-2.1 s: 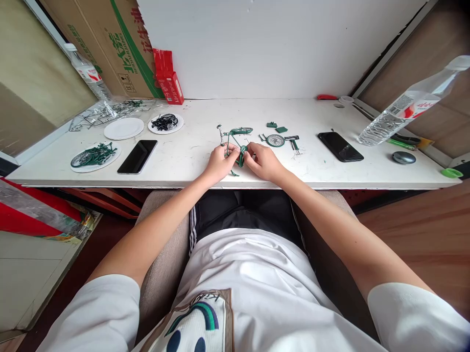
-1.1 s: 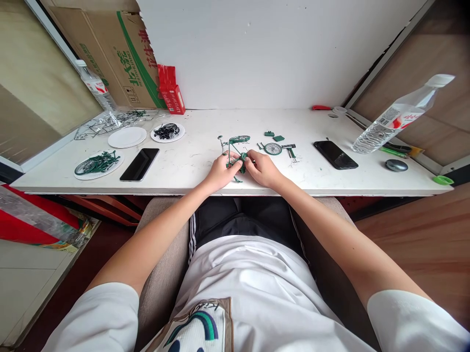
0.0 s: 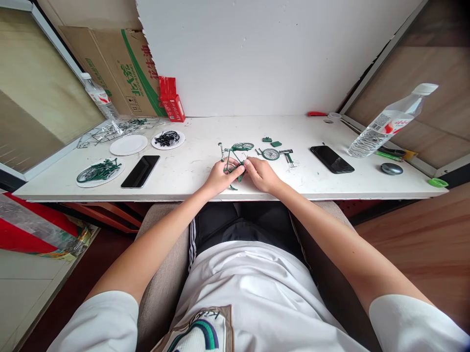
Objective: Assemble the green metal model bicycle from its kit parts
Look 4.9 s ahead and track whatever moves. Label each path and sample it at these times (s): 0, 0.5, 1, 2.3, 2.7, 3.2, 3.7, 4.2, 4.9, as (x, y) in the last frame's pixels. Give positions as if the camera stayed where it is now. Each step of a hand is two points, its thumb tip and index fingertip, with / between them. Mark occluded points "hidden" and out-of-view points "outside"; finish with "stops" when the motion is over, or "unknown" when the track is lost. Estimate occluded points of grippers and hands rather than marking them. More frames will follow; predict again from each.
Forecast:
left hand: (245, 167)/(239, 167) (247, 166)/(239, 166) (243, 161)/(238, 164) (241, 160)/(241, 164) (240, 159)/(241, 162) (240, 162)/(241, 163) (242, 162)/(242, 159) (241, 161)/(241, 155) (241, 163)/(236, 155)
right hand: (244, 161)/(248, 173) (244, 162)/(247, 171) (244, 164)/(246, 171) (244, 164)/(247, 168) (240, 169)/(244, 165) (239, 168)/(239, 161) (245, 162)/(243, 155) (252, 158)/(245, 151) (273, 150)/(270, 143)

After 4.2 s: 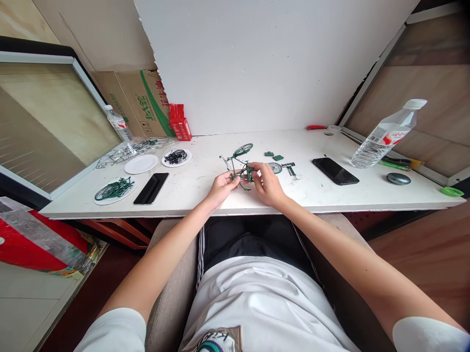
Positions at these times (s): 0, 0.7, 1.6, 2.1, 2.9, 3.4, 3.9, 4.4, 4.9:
green model bicycle frame with wheel: (241, 168) (238, 167) (238, 169) (239, 168) (234, 165) (232, 163) (233, 165) (235, 165) (238, 166)
left hand: (244, 177)/(244, 171) (244, 178)/(240, 170) (246, 181)/(240, 170) (246, 181)/(241, 171) (240, 174)/(236, 168) (238, 174)/(233, 167) (240, 176)/(235, 167) (240, 176)/(237, 167) (242, 178)/(239, 168)
right hand: (254, 173)/(247, 167) (275, 164)/(271, 158) (267, 172)/(260, 168) (262, 174)/(261, 179) (258, 169)/(252, 166) (248, 176)/(249, 176) (243, 183)/(242, 183) stops

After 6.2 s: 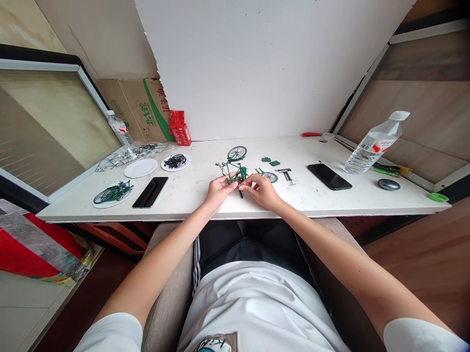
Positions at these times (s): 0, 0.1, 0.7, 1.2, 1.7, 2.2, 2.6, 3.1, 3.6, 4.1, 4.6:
right hand: (239, 186)/(242, 188) (239, 187)/(242, 188) (239, 186)/(242, 188) (240, 186)/(242, 189) (239, 187)/(241, 189) (239, 185)/(241, 189) (239, 186)/(245, 179) (239, 186)/(247, 176) stops

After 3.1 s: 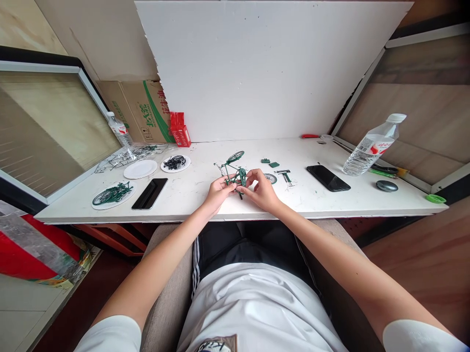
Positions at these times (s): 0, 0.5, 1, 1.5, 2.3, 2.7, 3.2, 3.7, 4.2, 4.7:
right hand: (238, 188)/(247, 178) (241, 186)/(249, 176) (242, 184)/(247, 174) (242, 185)/(247, 175) (261, 172)/(259, 168) (251, 185)/(245, 180) (249, 185)/(247, 189) (254, 185)/(247, 181) (253, 184)/(248, 185) (256, 190)/(254, 194)

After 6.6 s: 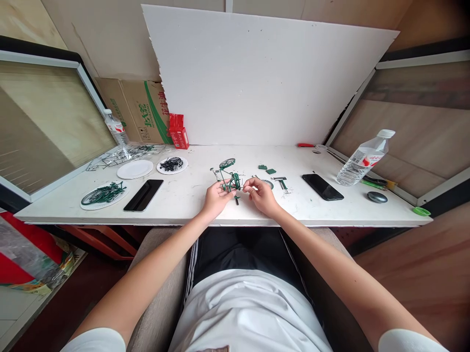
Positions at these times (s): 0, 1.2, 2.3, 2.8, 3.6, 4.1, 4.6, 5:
right hand: (245, 185)/(245, 188) (243, 185)/(249, 198) (243, 189)/(247, 193) (242, 189)/(245, 191) (245, 190)/(246, 192) (243, 188)/(248, 198) (242, 189)/(245, 193) (242, 187)/(247, 197)

